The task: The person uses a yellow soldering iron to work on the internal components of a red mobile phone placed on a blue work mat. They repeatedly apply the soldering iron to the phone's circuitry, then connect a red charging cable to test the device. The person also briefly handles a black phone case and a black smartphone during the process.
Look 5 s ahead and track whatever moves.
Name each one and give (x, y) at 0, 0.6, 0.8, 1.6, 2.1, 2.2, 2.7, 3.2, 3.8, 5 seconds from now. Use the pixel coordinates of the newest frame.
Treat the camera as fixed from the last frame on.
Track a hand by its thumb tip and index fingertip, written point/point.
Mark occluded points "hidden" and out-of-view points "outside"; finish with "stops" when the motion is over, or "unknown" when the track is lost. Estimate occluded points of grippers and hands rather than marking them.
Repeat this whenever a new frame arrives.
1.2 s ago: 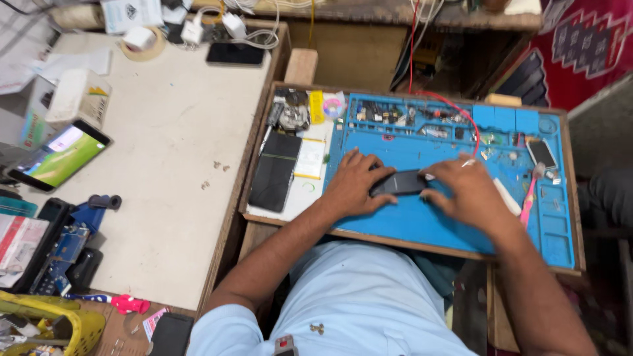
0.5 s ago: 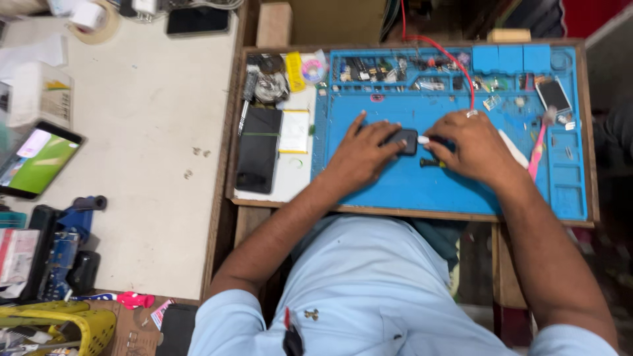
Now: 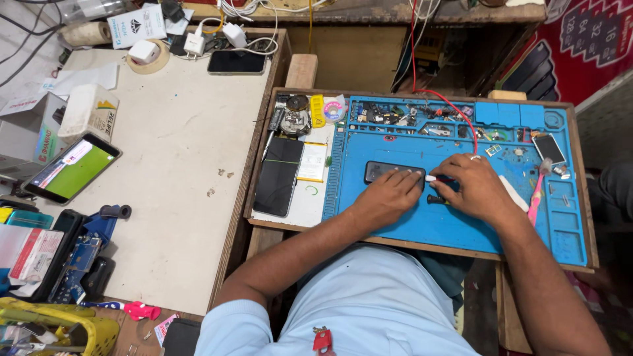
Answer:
red and black keypad phone: (394, 175) (397, 177) (398, 177) (399, 177) (398, 179) (399, 180) (400, 181) (399, 179) (399, 182) (392, 152)
red charging cable: (469, 121) (470, 121) (471, 120) (470, 121) (467, 122) (469, 122) (468, 126) (467, 124) (466, 125) (439, 125)
left hand: (411, 198)/(416, 185) (410, 195)/(413, 171) (409, 196)/(415, 174) (410, 196)/(416, 173) (408, 199)/(417, 174) (408, 200)/(416, 171) (403, 201)/(409, 173) (404, 199)/(411, 174) (405, 197)/(409, 176) (381, 153)/(369, 127)
right hand: (434, 185)/(435, 175) (432, 185)/(434, 175) (432, 184)/(432, 175) (429, 185)/(432, 176) (428, 188)/(431, 178) (430, 190)/(432, 176) (434, 193)/(434, 179) (429, 187)/(433, 178) (428, 193)/(430, 176) (423, 174)/(429, 168)

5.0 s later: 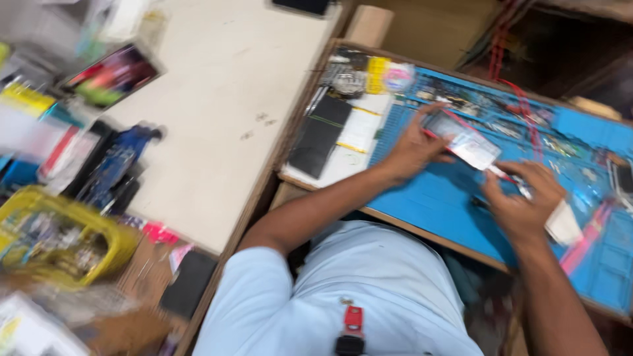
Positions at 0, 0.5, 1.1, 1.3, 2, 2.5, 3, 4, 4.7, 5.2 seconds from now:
red and black keypad phone: (462, 139) (461, 131) (460, 134) (460, 134) (460, 133) (456, 135) (455, 146) (443, 167) stops
red charging cable: (532, 124) (503, 101) (503, 100) (504, 100) (505, 101) (520, 111) (533, 122) (540, 138) stops
metal tweezers: (543, 191) (543, 191) (543, 191) (543, 191) (543, 191) (543, 191) (543, 191) (543, 191) (543, 191) (533, 212)
left hand: (449, 138)/(443, 105) (443, 138)/(439, 99) (445, 145)/(441, 103) (445, 145)/(441, 103) (445, 155)/(442, 101) (447, 152)/(444, 99) (452, 161)/(451, 110) (434, 186)/(440, 141) (450, 301)/(469, 286) (452, 289)/(466, 276)
right hand: (490, 173)/(500, 169) (492, 181)/(500, 170) (492, 182)/(496, 175) (492, 180)/(497, 174) (486, 178)/(495, 175) (481, 173)/(492, 168) (474, 183)/(506, 155) (500, 174)/(520, 164) (530, 164)/(534, 164) (529, 210)/(549, 205)

